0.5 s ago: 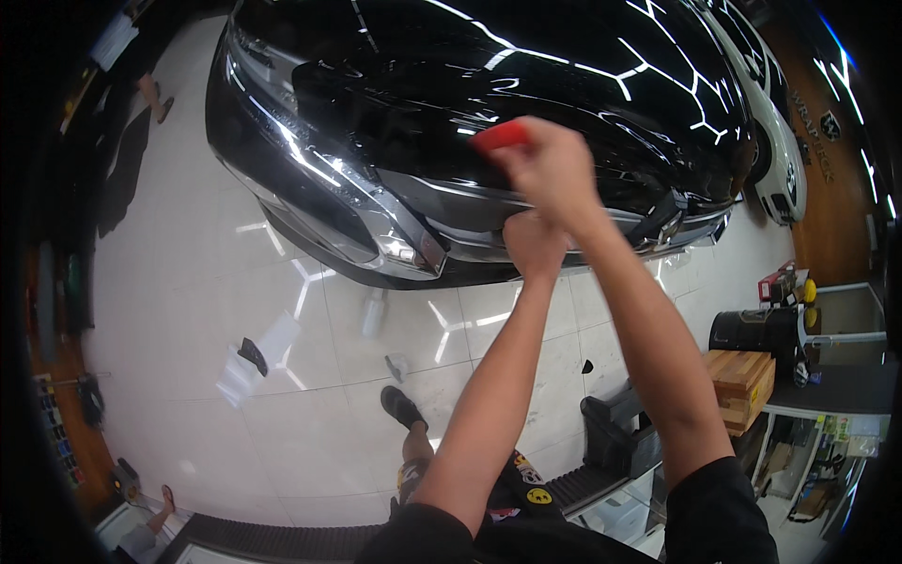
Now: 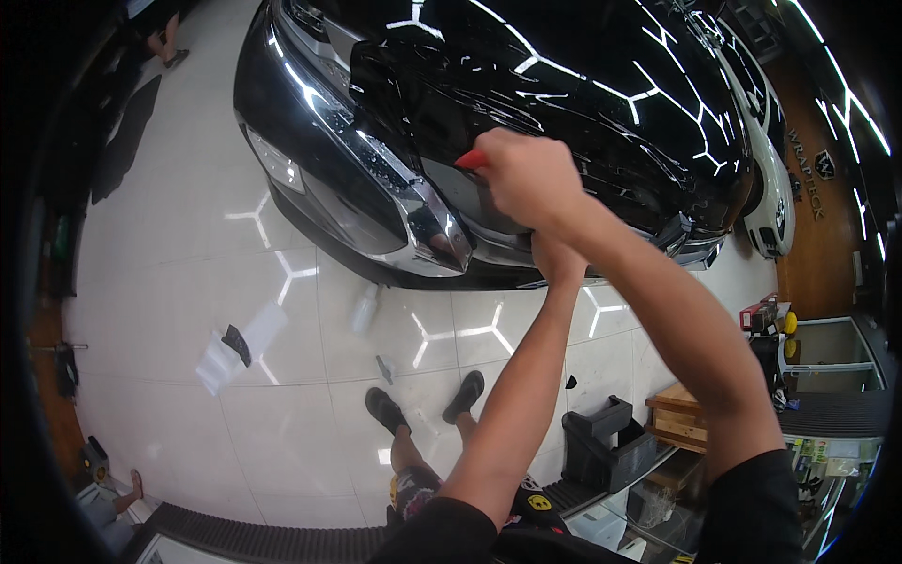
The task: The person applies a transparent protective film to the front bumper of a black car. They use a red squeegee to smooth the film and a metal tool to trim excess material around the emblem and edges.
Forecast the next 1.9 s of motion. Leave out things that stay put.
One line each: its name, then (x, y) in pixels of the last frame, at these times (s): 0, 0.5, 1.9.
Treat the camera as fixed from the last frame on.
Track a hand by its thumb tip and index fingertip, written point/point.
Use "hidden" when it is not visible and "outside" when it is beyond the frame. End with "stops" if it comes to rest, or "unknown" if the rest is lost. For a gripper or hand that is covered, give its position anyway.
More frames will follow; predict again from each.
red squeegee: (472, 159) (499, 138) (505, 437)
small clear spray bottle: (386, 369) (386, 369) (409, 379)
left hand: (598, 211)/(578, 217) (603, 215)/(589, 224) (415, 389)/(409, 391)
right hand: (489, 159)/(482, 149) (511, 148)/(513, 137) (488, 423)/(489, 422)

